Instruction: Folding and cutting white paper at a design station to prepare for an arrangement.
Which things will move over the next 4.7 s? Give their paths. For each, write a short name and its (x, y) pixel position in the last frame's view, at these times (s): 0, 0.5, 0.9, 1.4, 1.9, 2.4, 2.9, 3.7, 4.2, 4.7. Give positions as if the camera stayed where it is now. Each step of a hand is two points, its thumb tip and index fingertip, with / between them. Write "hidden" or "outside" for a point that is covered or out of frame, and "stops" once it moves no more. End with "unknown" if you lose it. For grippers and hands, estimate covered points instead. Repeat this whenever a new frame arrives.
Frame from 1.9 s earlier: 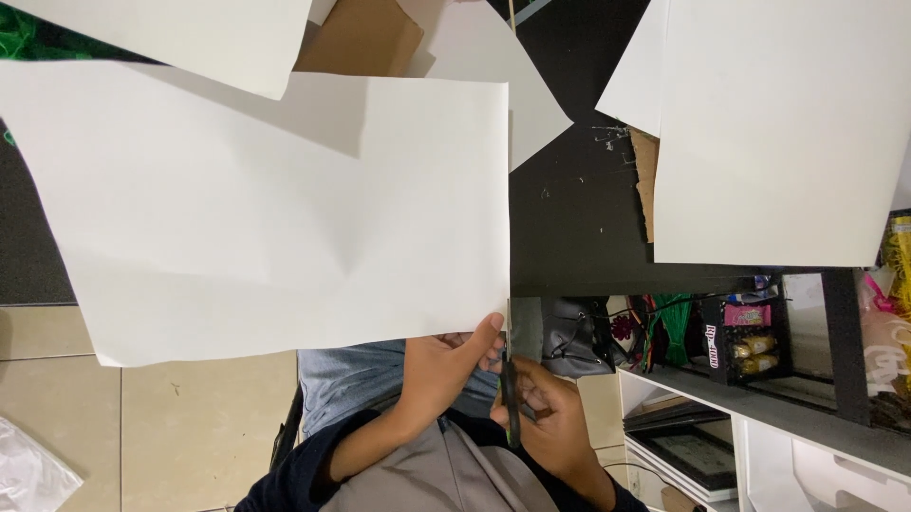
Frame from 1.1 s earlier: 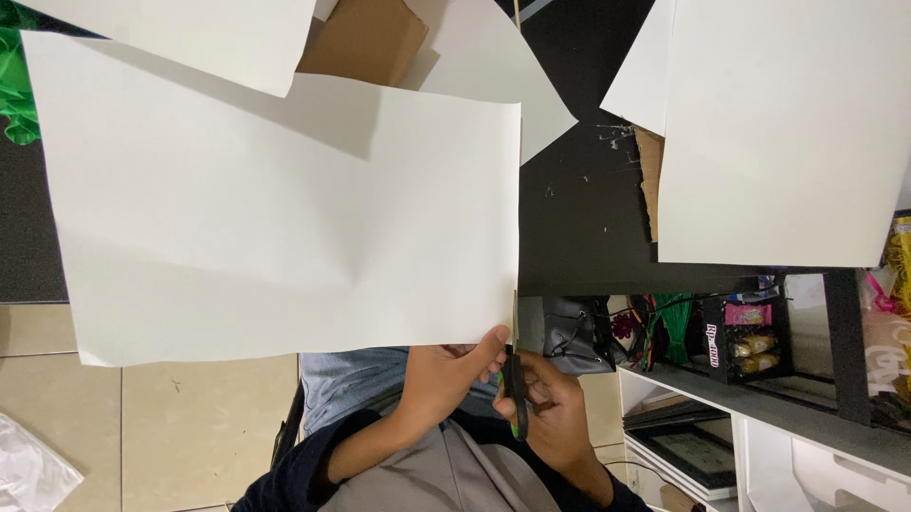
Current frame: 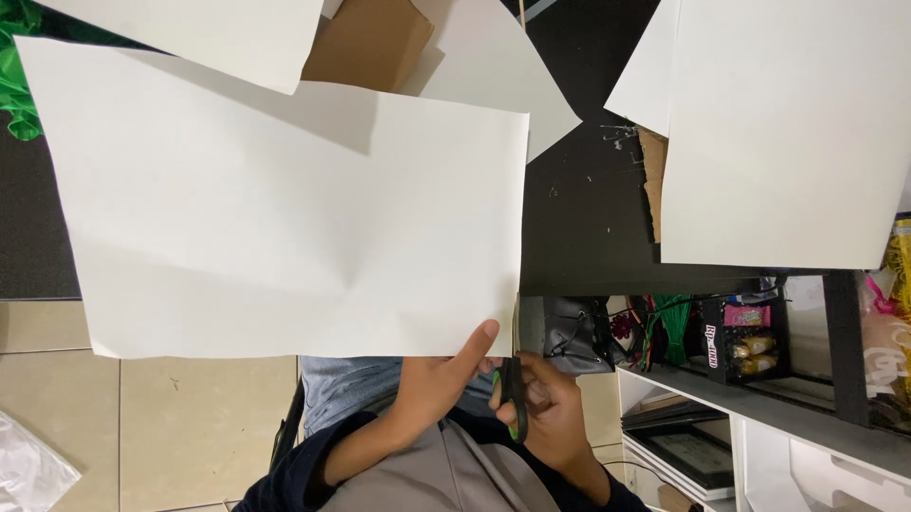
white paper sheet: (290, 216) (300, 216) (292, 219) (292, 223) (292, 224) (293, 227) (297, 227) (306, 231) (308, 232) (313, 235)
black and green scissors: (515, 364) (516, 370) (516, 368) (518, 366) (518, 364) (518, 363) (519, 359) (521, 352) (522, 346) (523, 341)
left hand: (493, 328)/(484, 363) (495, 332)/(491, 340) (495, 331)/(490, 336) (497, 331)/(491, 328) (499, 334)/(493, 345) (500, 339)/(494, 327) (499, 343)/(491, 358) (499, 352)/(489, 368) (498, 355)/(484, 357) (496, 357)/(483, 340)
right hand: (498, 411)/(496, 363) (513, 417)/(487, 373) (506, 414)/(489, 376) (505, 411)/(489, 375) (502, 408)/(491, 374) (502, 409)/(493, 374) (504, 406)/(498, 390) (506, 399)/(500, 373) (506, 393)/(498, 356) (507, 391)/(500, 358)

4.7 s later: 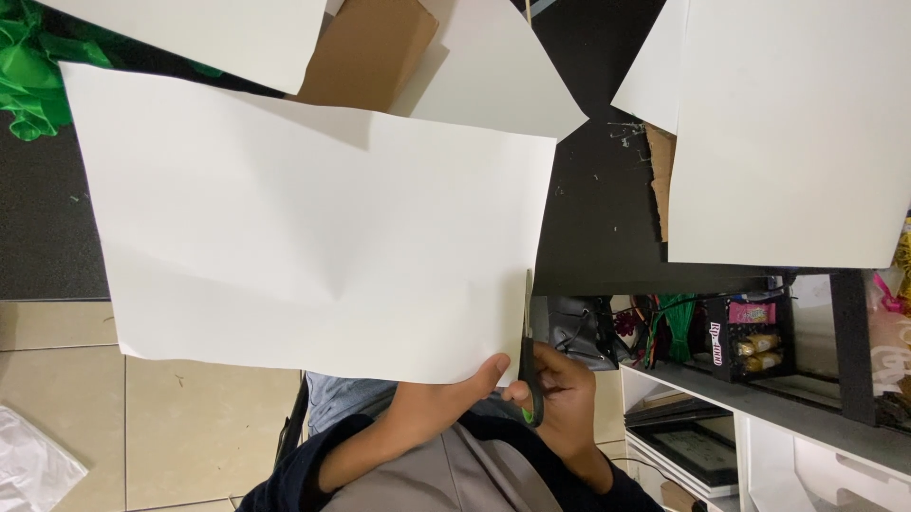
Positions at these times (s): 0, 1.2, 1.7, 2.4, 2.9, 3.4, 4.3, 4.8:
white paper sheet: (316, 235) (323, 244) (327, 247) (331, 252) (336, 254) (339, 257) (342, 254) (296, 213)
black and green scissors: (527, 341) (532, 329) (536, 320) (542, 306) (552, 290) (560, 272) (587, 223) (614, 97)
left hand: (500, 357)/(487, 340) (501, 367)/(488, 346) (505, 373)/(496, 338) (503, 383)/(496, 332) (504, 389)/(491, 330) (507, 394)/(494, 335) (506, 390)/(484, 333) (508, 318)/(477, 380)
right hand: (511, 391)/(504, 357) (517, 376)/(511, 333) (519, 366)/(513, 329) (525, 348)/(520, 312) (534, 334)/(529, 302) (538, 319)/(535, 289) (568, 269)/(559, 251) (590, 124)/(585, 136)

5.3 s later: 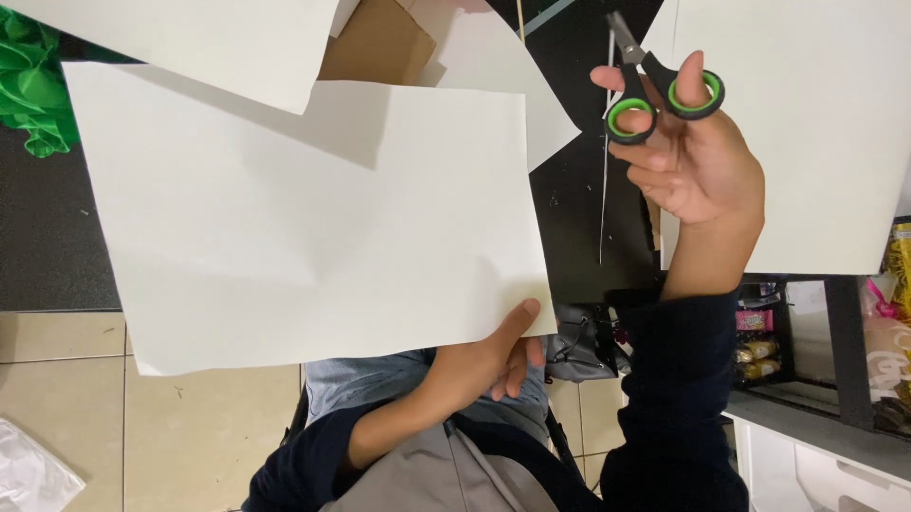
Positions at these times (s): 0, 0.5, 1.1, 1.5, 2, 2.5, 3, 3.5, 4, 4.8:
white paper sheet: (316, 216) (331, 227) (328, 228) (328, 228) (333, 230) (358, 192) (484, 196) (493, 186) (506, 188) (497, 192)
black and green scissors: (643, 74) (661, 68) (641, 93) (678, 86) (670, 130) (632, 156) (643, 189) stops
left hand: (533, 300)/(534, 368) (572, 316)/(581, 350) (490, 391)/(498, 370) (371, 362)/(378, 350) (174, 343)/(216, 334) (293, 321)/(288, 291) (470, 373)/(446, 394) (378, 317)/(419, 347) (382, 324)/(398, 347) (397, 332)/(408, 357)
right hand: (695, 66)/(602, 76) (702, 56)/(608, 72) (678, 76)/(585, 98) (710, 77)/(604, 112) (667, 160)/(659, 150) (642, 153)/(644, 164) (634, 148)/(631, 139) (678, 120)/(693, 86) (589, 300)/(593, 290) (653, 208)/(655, 191)

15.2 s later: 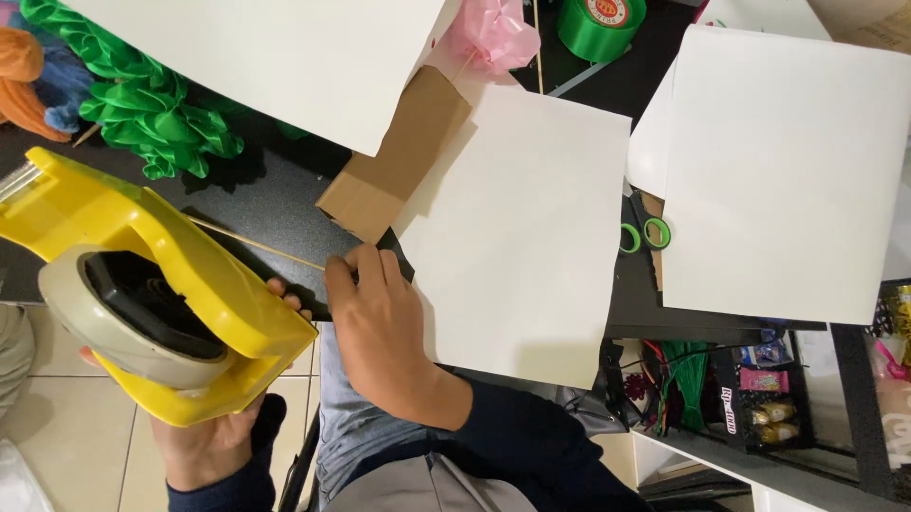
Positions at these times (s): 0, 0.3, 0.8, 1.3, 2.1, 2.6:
yellow tape dispenser: (154, 284) (157, 272) (202, 246) (223, 239) (251, 261) (172, 318)
wooden skewer: (259, 246) (329, 287) (667, 143) (626, 152) stops
left hand: outside/(199, 422) (86, 363)/(201, 254) (160, 292)/(220, 234) (194, 287)/(236, 243) (166, 335)/(79, 285) (184, 370)/(65, 343)
right hand: (367, 290)/(344, 279) (433, 331)/(437, 334) (715, 224)/(705, 224) (502, 300)/(512, 258) (334, 329)/(376, 224) (375, 318)/(387, 237)

